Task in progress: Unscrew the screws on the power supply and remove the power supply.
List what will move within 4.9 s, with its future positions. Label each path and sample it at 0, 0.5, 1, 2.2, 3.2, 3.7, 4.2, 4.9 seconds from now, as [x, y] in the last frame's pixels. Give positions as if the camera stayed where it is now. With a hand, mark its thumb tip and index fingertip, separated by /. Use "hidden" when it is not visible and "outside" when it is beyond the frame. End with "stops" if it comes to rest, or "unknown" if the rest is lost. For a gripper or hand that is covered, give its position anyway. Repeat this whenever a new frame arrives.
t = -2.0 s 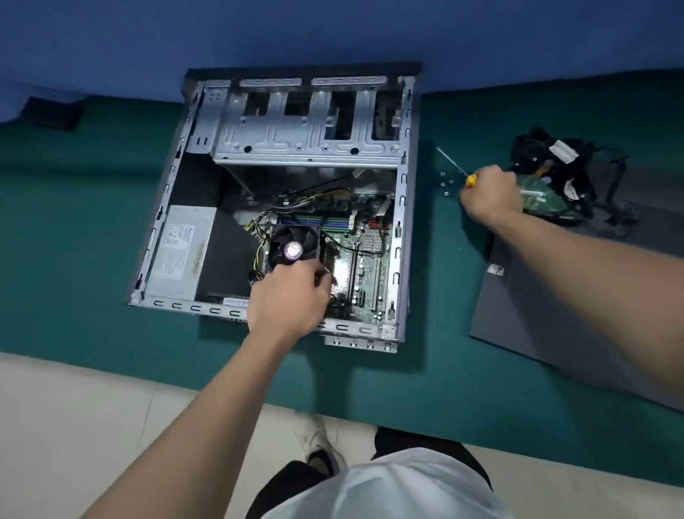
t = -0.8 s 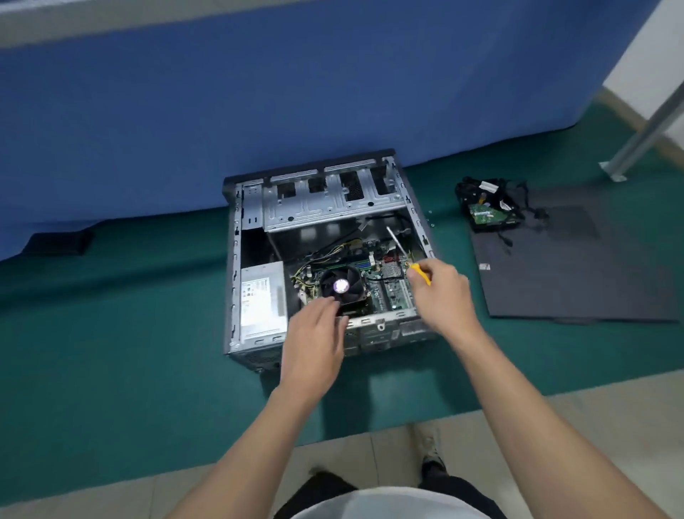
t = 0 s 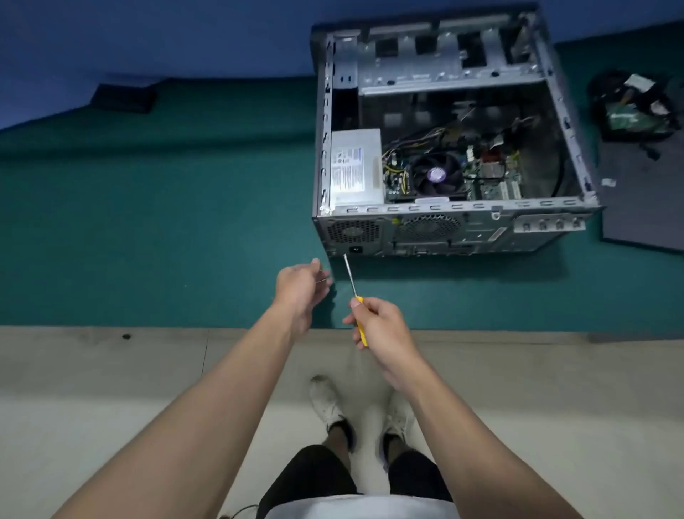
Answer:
yellow-handled screwdriver: [358, 300] [337, 295] [334, 297] [332, 294] [335, 295] [333, 295] [329, 284] [326, 283]
left hand: [318, 263]/[325, 269] [334, 266]/[341, 263] [335, 260]/[341, 260] [336, 261]/[341, 259] [339, 262]/[342, 259] [339, 263]/[342, 259] [332, 257]/[334, 253] [330, 246]/[328, 249]
right hand: [353, 302]/[347, 311] [337, 297]/[326, 302] [334, 301]/[320, 303] [332, 298]/[318, 299] [328, 297]/[333, 300] [332, 307]/[323, 317] [324, 294]/[324, 307] [317, 292]/[316, 304]

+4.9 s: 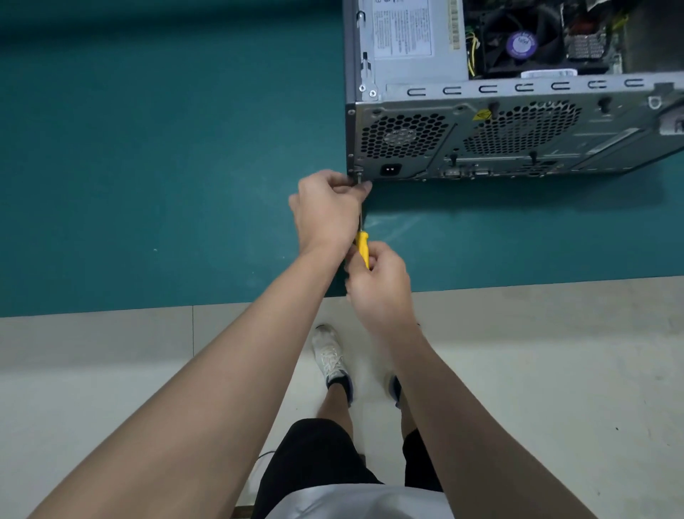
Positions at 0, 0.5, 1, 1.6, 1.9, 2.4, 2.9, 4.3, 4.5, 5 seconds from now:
yellow-handled screwdriver: [362, 233] [363, 233] [362, 212] [364, 207] [359, 231] [361, 219] [360, 235] [453, 227] [474, 238] outside
small silver screw: [359, 174] [359, 171] [359, 170] [359, 174] [359, 174] [360, 176] [359, 171] [364, 183] [399, 164] [544, 85]
left hand: [363, 179]/[360, 183] [370, 5]/[388, 51] [387, 20]/[357, 23] [388, 22]/[360, 25] [390, 21]/[353, 25] [388, 22]/[358, 25] [390, 22]/[360, 25] [360, 185]/[360, 191] [382, 181]/[378, 180] outside
right hand: [351, 247]/[350, 263] [362, 227]/[345, 239] [365, 222]/[359, 234] [365, 214]/[358, 230] [355, 217]/[346, 219] [351, 225]/[352, 235] [355, 240]/[343, 247] [449, 233]/[462, 241] [455, 239]/[480, 259] outside

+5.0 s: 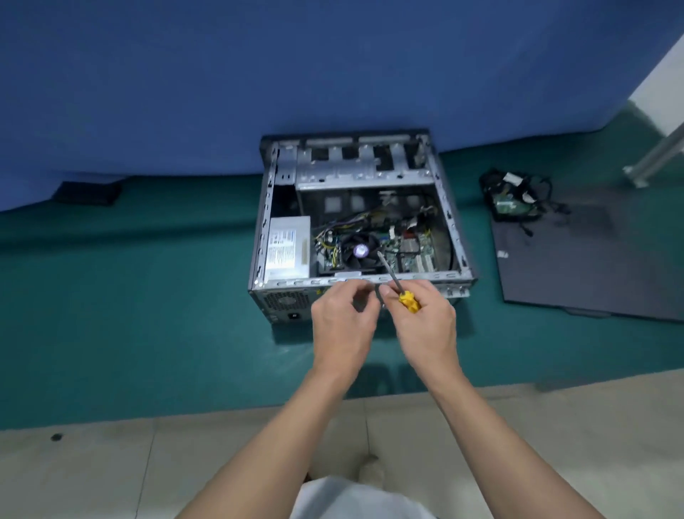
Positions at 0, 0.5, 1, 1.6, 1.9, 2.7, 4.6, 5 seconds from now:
yellow-handled screwdriver: [404, 294] [445, 231] [494, 209] [455, 204] [452, 210] [462, 242] hidden hidden
small silver screw: [349, 278] [420, 228] hidden hidden hidden hidden hidden hidden
left hand: [373, 291]/[373, 288] [418, 232]/[423, 220] [453, 209]/[441, 185] [455, 187]/[440, 164] [453, 188]/[440, 165] [417, 193]/[395, 171] [313, 229]/[302, 223] [311, 230]/[302, 224]
right hand: [383, 286]/[381, 288] [421, 229]/[420, 240] [481, 207]/[480, 217] [460, 206]/[459, 209] [457, 212]/[459, 214] [470, 233]/[473, 233] unknown

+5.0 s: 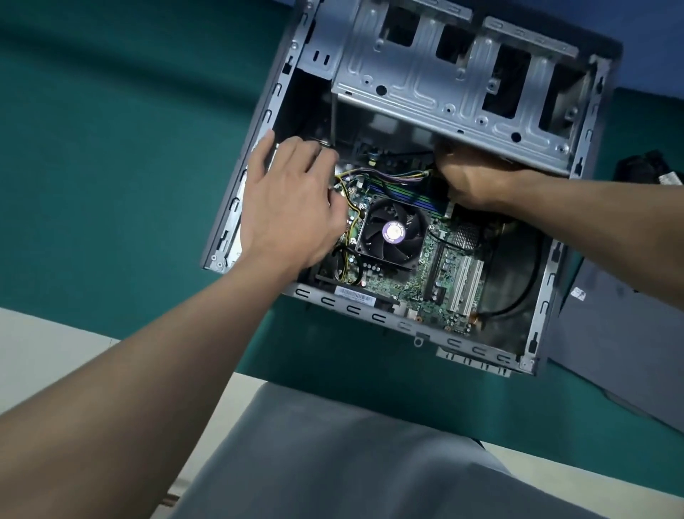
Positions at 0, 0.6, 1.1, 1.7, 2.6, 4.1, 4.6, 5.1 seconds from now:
left hand: [333, 187]/[324, 163] [335, 188]/[328, 162] [334, 189]/[327, 160] [333, 189]/[328, 158] [343, 218]/[356, 189] [369, 316]/[332, 277] stops

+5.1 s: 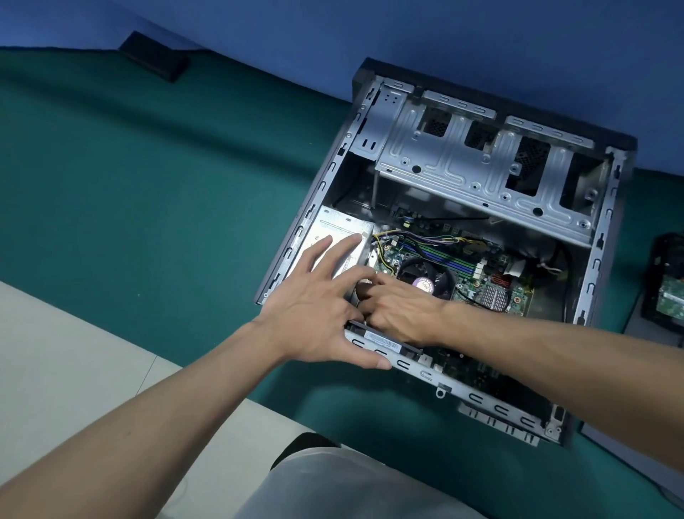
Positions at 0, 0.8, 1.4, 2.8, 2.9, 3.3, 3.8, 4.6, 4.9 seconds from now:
gray metal power supply with cables: [333, 246] [333, 246] [333, 246] [333, 246] [333, 246] [351, 256] stops
left hand: [394, 359]/[363, 321] [393, 361]/[363, 317] [391, 360]/[362, 314] [312, 346]/[334, 296] [288, 340]/[312, 293] [281, 328]/[311, 297] [260, 323]/[305, 297] [301, 292]/[305, 242] [316, 263]/[313, 241]
right hand: [373, 309]/[366, 306] [373, 303]/[391, 317] [463, 247]/[453, 211] [384, 351]/[395, 332] [325, 363]/[352, 319] [321, 356]/[337, 304] [336, 357]/[350, 304] [327, 318]/[384, 245] [313, 328]/[325, 210]

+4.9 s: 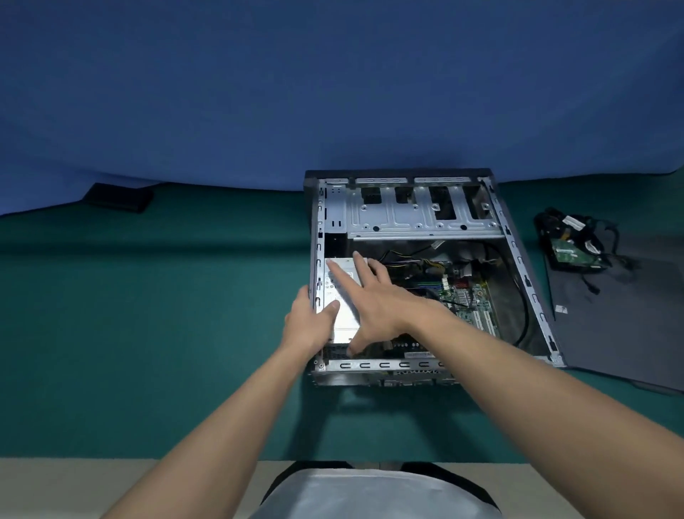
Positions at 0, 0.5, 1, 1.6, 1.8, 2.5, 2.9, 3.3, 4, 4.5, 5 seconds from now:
gray metal power supply with cables: [346, 300] [333, 299] [351, 301] [362, 299] [364, 303] [409, 240] [446, 202] [482, 208] [553, 222] [611, 257] [651, 245]
left hand: [332, 301]/[321, 288] [336, 286]/[323, 294] [351, 275]/[311, 288] [361, 283]/[305, 292] [351, 277]/[307, 284] [371, 234]/[395, 245] [410, 173]/[432, 198] [478, 123]/[508, 193] outside/[665, 173] outside [647, 260]/[642, 228]
right hand: [350, 351]/[330, 257] [352, 337]/[310, 253] [381, 341]/[344, 254] [336, 280]/[382, 259] [356, 280]/[399, 259] [525, 198]/[506, 225] [593, 175]/[553, 208] [636, 200]/[585, 210] outside/[664, 214] outside outside

